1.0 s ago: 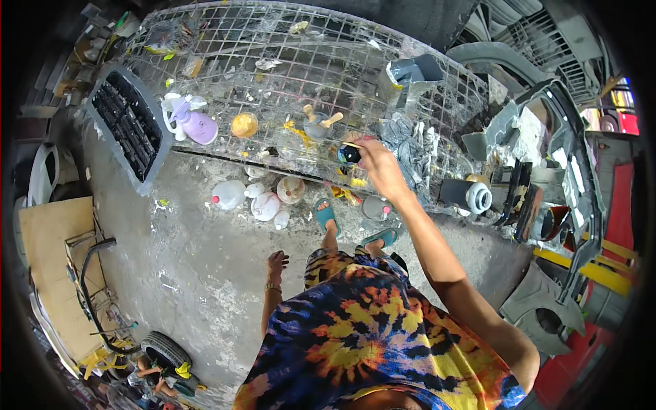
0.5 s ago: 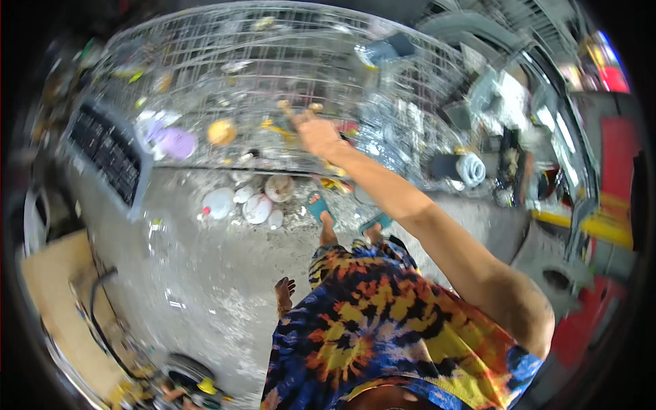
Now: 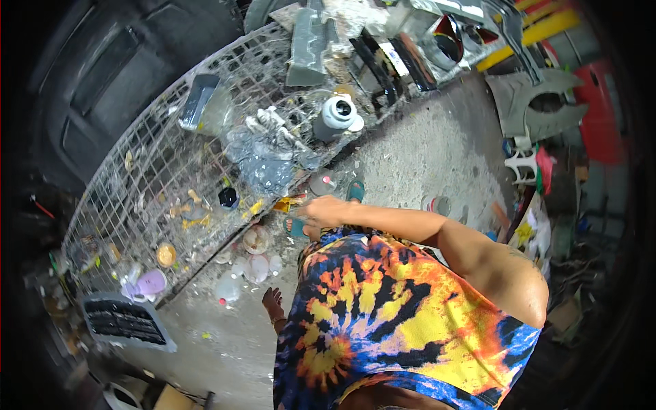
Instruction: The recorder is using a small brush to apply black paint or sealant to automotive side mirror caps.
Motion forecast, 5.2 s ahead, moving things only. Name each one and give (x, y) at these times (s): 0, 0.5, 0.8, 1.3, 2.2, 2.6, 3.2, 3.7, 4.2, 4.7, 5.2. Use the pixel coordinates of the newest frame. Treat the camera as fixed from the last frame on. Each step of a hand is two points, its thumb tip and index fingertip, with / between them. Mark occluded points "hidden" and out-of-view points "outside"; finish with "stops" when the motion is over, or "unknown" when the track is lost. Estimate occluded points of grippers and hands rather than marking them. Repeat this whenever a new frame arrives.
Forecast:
gray plastic bottle: (334, 117) (334, 117) (334, 117) (334, 117) (334, 117) (334, 117) (334, 116) (328, 117) (312, 123) (319, 132) (413, 223)
white bottle cap: (356, 124) (355, 119) (362, 120) (383, 92) (339, 110) (340, 110) (344, 109) (340, 106) (334, 107) (333, 130) (438, 232)
left hand: (269, 289)/(271, 286) (290, 280)/(292, 279) (323, 291)/(327, 291) (323, 202)/(315, 199) (330, 181)/(319, 172) (350, 133)/(316, 112) (350, 129)/(316, 112) (344, 129)/(313, 111) (325, 138)/(296, 118) (318, 190)/(308, 181) (304, 205)/(300, 200)
right hand: (312, 222)/(301, 213) (346, 133)/(350, 114) (351, 134)/(354, 113) (373, 102)/(364, 84) (344, 119)/(332, 98) (345, 118)/(336, 91) (348, 107)/(336, 83) (341, 122)/(331, 99) (319, 123)/(318, 102) (318, 140)/(322, 115) (411, 230)/(426, 213)

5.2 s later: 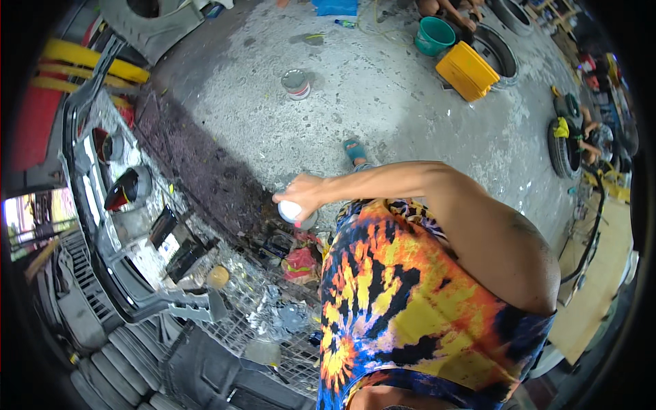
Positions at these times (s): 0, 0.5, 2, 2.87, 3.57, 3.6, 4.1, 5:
gray plastic bottle: (295, 211) (414, 88) outside hidden hidden hidden hidden hidden
white bottle cap: (290, 209) (419, 84) outside hidden hidden hidden hidden hidden
left hand: (314, 276)/(312, 275) (302, 201)/(299, 203) (317, 43)/(316, 51) (332, 56)/(332, 63) (338, 36)/(339, 43) (338, 35)/(339, 42) (308, 24)/(309, 32) (268, 29)/(271, 36)
right hand: (302, 217)/(281, 200) (417, 93)/(424, 78) outside (375, 5)/(378, 2) (403, 20)/(406, 20) (403, 19)/(407, 18) outside outside

